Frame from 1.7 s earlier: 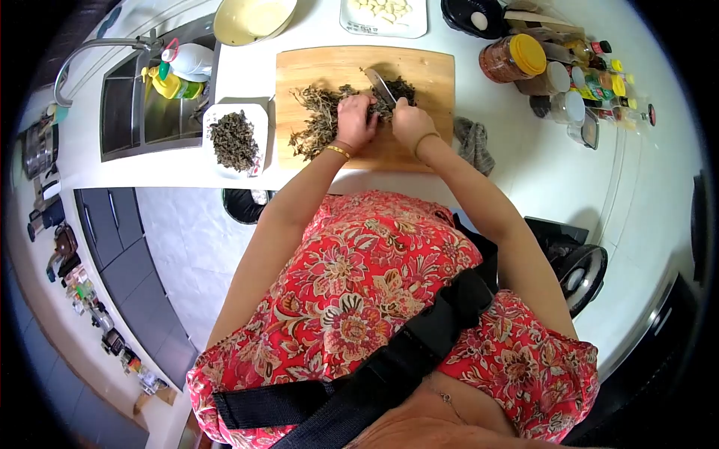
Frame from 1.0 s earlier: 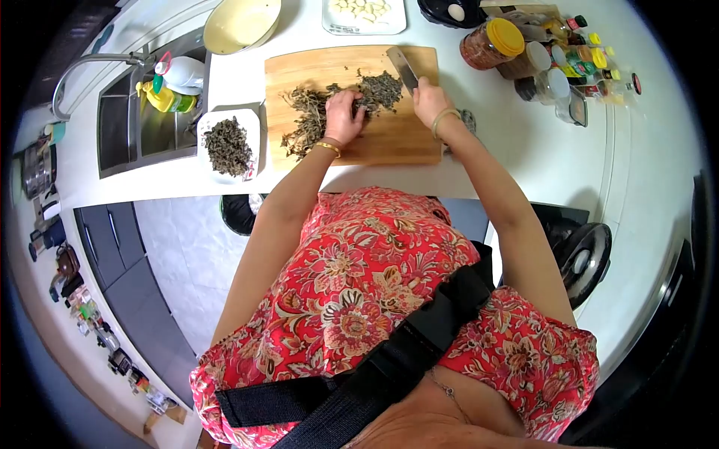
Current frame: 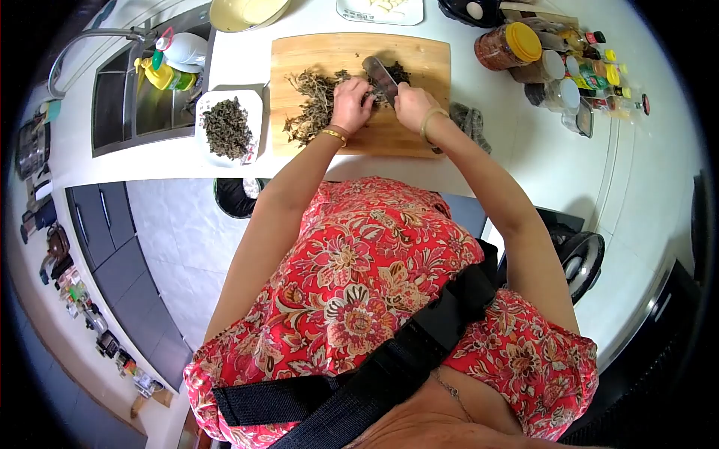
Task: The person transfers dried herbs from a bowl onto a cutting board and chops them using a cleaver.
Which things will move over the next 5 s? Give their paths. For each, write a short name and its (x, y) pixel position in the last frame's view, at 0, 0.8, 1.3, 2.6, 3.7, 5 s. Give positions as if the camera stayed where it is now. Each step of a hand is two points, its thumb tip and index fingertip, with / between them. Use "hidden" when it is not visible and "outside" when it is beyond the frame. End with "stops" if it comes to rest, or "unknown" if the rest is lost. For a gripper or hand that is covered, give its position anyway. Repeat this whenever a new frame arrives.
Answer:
steel cleaver: (383, 81) (381, 73) (381, 73) (385, 75) (370, 75) (380, 76)
right hand: (401, 102)/(404, 98) (401, 98)/(403, 96) (399, 100)/(403, 100) (400, 94)/(405, 95) (386, 96)/(390, 95) (398, 95)/(403, 94)

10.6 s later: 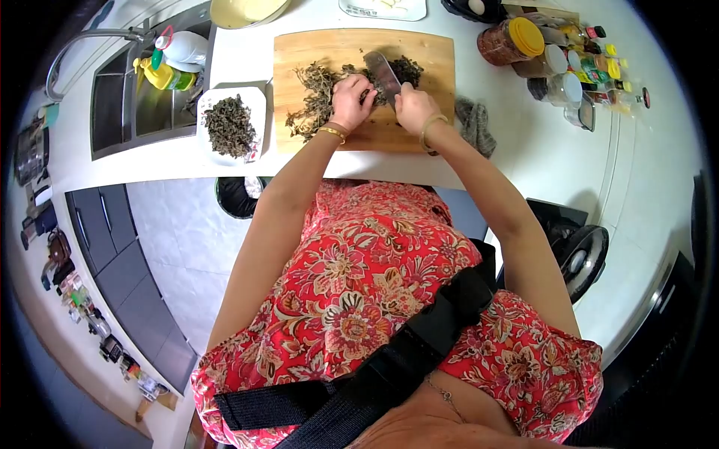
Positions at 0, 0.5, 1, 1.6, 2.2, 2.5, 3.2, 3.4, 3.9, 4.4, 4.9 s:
steel cleaver: (385, 77) (384, 71) (378, 71) (368, 69) (368, 70) (367, 69) (377, 72) (380, 71) (377, 74) stops
left hand: (374, 91)/(370, 86) (380, 90)/(375, 88) (376, 93)/(372, 88) (362, 90)/(344, 54) (359, 98)/(351, 77) (366, 102)/(355, 73) (357, 97)/(355, 79) (358, 98)/(353, 80) (355, 97)/(351, 79) (358, 100)/(357, 83) (364, 98)/(360, 81)
right hand: (398, 97)/(405, 97) (398, 94)/(402, 92) (386, 92)/(394, 92) (384, 94)/(387, 90) (384, 95)/(386, 92) (381, 95)/(386, 92) (390, 88)/(397, 89) (391, 89)/(399, 90) (387, 93)/(394, 94) stops

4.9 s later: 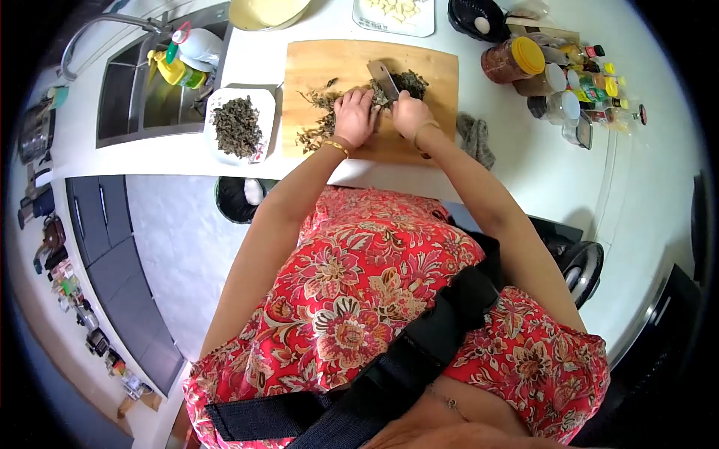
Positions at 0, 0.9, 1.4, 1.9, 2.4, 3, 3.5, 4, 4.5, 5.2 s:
steel cleaver: (385, 82) (387, 83) (382, 83) (378, 81) (383, 83) (388, 77) (375, 70) (379, 68) (382, 79) (383, 78)
right hand: (399, 106)/(403, 104) (400, 100)/(409, 102) (406, 107)/(407, 103) (397, 105)/(400, 103) (403, 109)/(404, 108) (400, 94)/(407, 95) (390, 88)/(397, 89) (395, 91)/(401, 91) (404, 97)/(407, 96) (402, 99)/(406, 98)

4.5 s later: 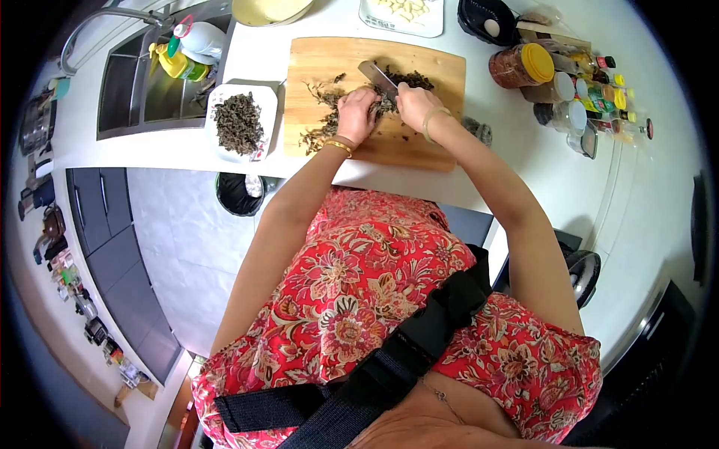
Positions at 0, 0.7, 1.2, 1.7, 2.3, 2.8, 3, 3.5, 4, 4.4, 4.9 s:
right hand: (402, 99)/(405, 98) (400, 101)/(404, 100) (400, 108)/(402, 104) (394, 100)/(402, 100) (398, 106)/(406, 106) (404, 109)/(405, 105) (402, 103)/(406, 103) (403, 103)/(412, 105) (408, 104)/(410, 102) (404, 115)/(405, 111) (399, 102)/(405, 102)

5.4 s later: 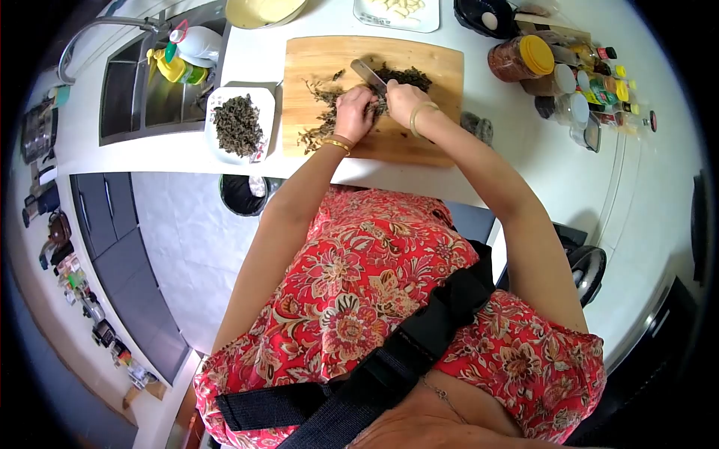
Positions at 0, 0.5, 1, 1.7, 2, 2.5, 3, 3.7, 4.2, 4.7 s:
steel cleaver: (371, 77) (387, 75) (377, 82) (377, 79) (374, 81) (374, 75) (368, 76) (374, 76) (372, 74) (379, 76)
right hand: (389, 95)/(396, 94) (396, 90)/(404, 93) (395, 103)/(401, 103) (398, 106)/(401, 104) (393, 109)/(396, 108) (388, 91)/(394, 91) (387, 96)/(393, 95) (392, 94)/(399, 93) (385, 98)/(394, 95) (394, 94)/(402, 95)

